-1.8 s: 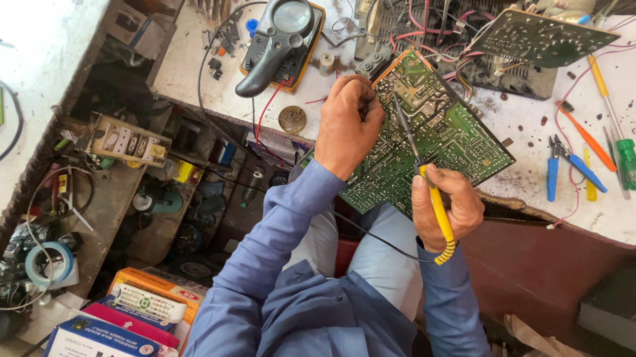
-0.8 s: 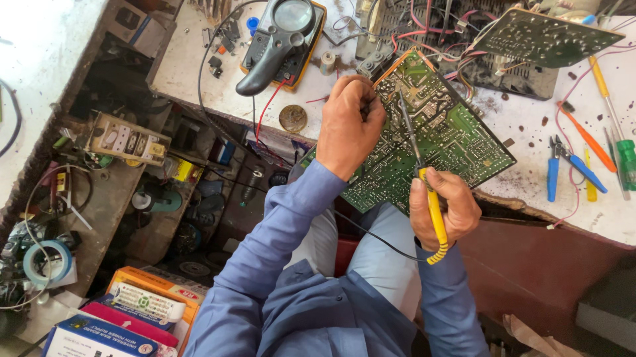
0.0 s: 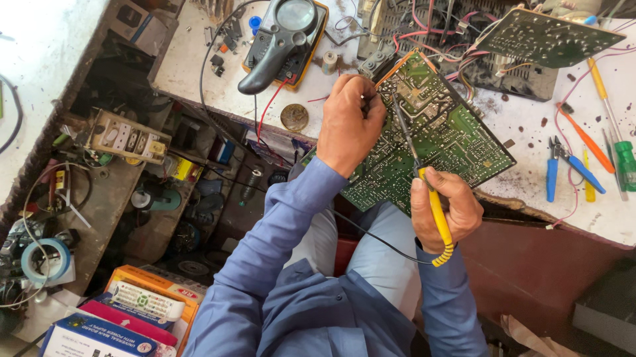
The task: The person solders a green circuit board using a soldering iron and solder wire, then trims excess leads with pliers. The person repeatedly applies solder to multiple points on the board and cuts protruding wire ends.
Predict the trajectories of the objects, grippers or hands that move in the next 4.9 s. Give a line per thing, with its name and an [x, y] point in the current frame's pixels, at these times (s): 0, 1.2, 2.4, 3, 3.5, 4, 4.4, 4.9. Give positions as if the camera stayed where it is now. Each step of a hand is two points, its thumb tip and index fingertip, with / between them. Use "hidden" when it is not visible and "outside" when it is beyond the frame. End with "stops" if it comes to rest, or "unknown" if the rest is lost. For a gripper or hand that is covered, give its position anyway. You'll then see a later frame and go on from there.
yellow-handled soldering iron: [425, 177] [438, 185] [174, 84] [192, 56] [197, 58] [194, 58] [179, 56] [179, 56]
blue-handled cutting pliers: [562, 163] [562, 163] [562, 163] [565, 164] [579, 183] [507, 168] [408, 149] [388, 128]
left hand: [376, 97]/[370, 93] [374, 96]/[369, 92] [182, 107]/[169, 95] [189, 77]/[184, 72] [198, 78]/[188, 66] [197, 77]/[186, 67] [257, 113]/[249, 89] [350, 118]/[343, 108]
right hand: [419, 177]/[431, 170] [428, 188]/[443, 180] [416, 176]/[420, 176] [551, 187]/[581, 180] [571, 193]/[569, 180] [530, 177]/[495, 160] [399, 159]/[420, 128] [389, 129]/[397, 106]

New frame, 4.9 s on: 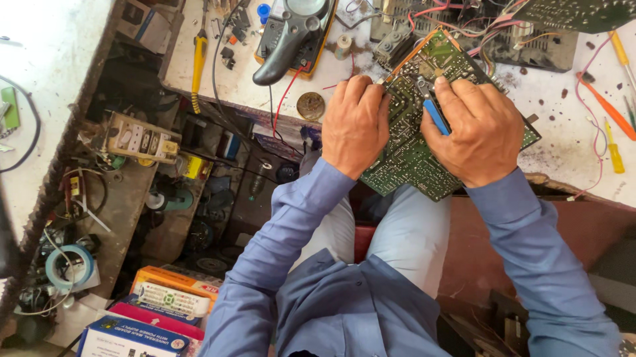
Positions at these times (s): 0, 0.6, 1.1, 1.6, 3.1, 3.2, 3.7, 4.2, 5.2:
yellow-handled soldering iron: [201, 48] [201, 48] [201, 48] [201, 48] [201, 48] [201, 48] [201, 48] [201, 48] [398, 82]
blue-handled cutting pliers: [433, 106] [435, 103] [434, 101] [609, 144] [591, 160] stops
thin piece of solder wire: hidden hidden hidden hidden hidden hidden [310, 108] [171, 147] [279, 100]
left hand: [388, 98]/[380, 89] [399, 91]/[392, 86] [396, 92]/[389, 84] [385, 98]/[380, 92] [415, 61]/[402, 51] [415, 65]/[392, 48] [300, 119]/[300, 114] [169, 158]/[169, 162] [279, 106]/[274, 98]
right hand: [430, 107]/[441, 82] [431, 109]/[440, 76] [427, 102]/[436, 74] [587, 159]/[613, 148] [464, 87]/[493, 52] [467, 90]/[497, 54] [445, 115]/[450, 100] [196, 102]/[170, 86] [410, 100]/[404, 77]

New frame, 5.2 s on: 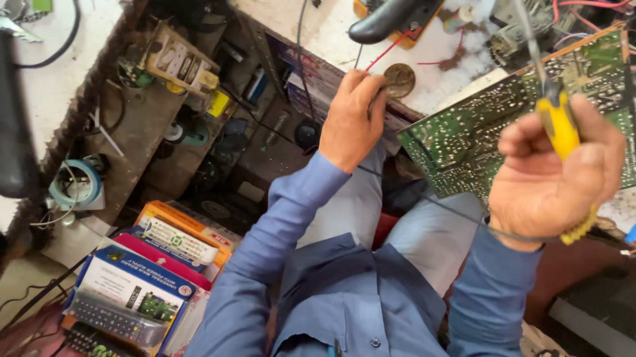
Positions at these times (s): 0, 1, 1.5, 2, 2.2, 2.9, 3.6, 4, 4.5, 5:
yellow-handled soldering iron: [555, 113] [452, 144] [449, 142] [463, 146] [464, 147] [629, 235] [602, 216] [581, 201] [578, 198] [578, 197]
thin piece of solder wire: [389, 84] [403, 85] [405, 81] [446, 95] [461, 100] [538, 125] [560, 114] [559, 109] stops
left hand: [385, 91]/[384, 80] [395, 86]/[395, 80] [396, 86]/[395, 81] [396, 88]/[393, 83] [395, 90]/[393, 84] [520, 126]/[519, 121] [546, 116]/[533, 114] [544, 114]/[533, 112] [543, 112]/[533, 109] [542, 110]/[532, 105]
right hand: [585, 145]/[575, 112] [457, 141]/[461, 139] [454, 139]/[458, 135] [468, 142]/[471, 144] [469, 144]/[473, 145] outside [620, 225]/[621, 223] [589, 210]/[604, 204] [586, 203]/[600, 200] [589, 205]/[599, 199]

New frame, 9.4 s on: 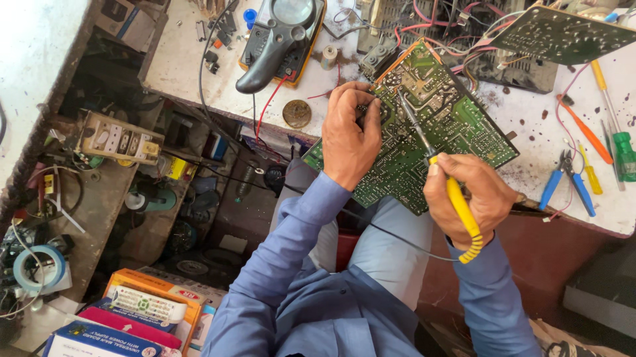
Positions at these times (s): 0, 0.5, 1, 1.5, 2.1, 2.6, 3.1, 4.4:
yellow-handled soldering iron: [437, 165] [435, 165] [435, 165] [436, 165] [437, 164] [508, 192] [505, 203] outside
thin piece of solder wire: [388, 96] [388, 96] [387, 96] [388, 97] [387, 98] hidden hidden [117, 213]
left hand: [375, 103]/[367, 100] [376, 103]/[368, 100] [376, 103]/[368, 100] [375, 102]/[368, 99] [376, 104]/[369, 103] [377, 109]/[371, 105] [323, 126]/[323, 127] [106, 223]/[114, 225]
right hand: [437, 162]/[444, 156] [435, 163]/[441, 157] [435, 163]/[442, 159] [434, 163]/[441, 158] [436, 162]/[444, 158] [528, 183]/[509, 201] [527, 198]/[514, 208] outside

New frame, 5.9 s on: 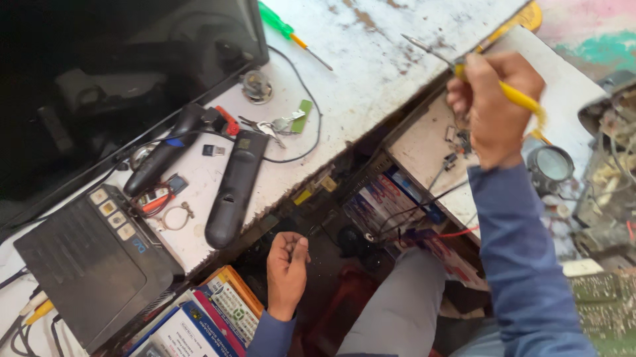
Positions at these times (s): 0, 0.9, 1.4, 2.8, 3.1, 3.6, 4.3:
yellow-handled soldering iron: [465, 71] outside outside outside outside outside outside
thin piece of solder wire: [312, 233] [550, 347] [597, 346] [607, 331] stops
left hand: [303, 239]/[304, 243] [541, 348]/[531, 340] [583, 343]/[574, 332] [592, 329]/[581, 319] [592, 329]/[583, 319] stops
right hand: [480, 58]/[473, 69] outside outside outside outside outside outside

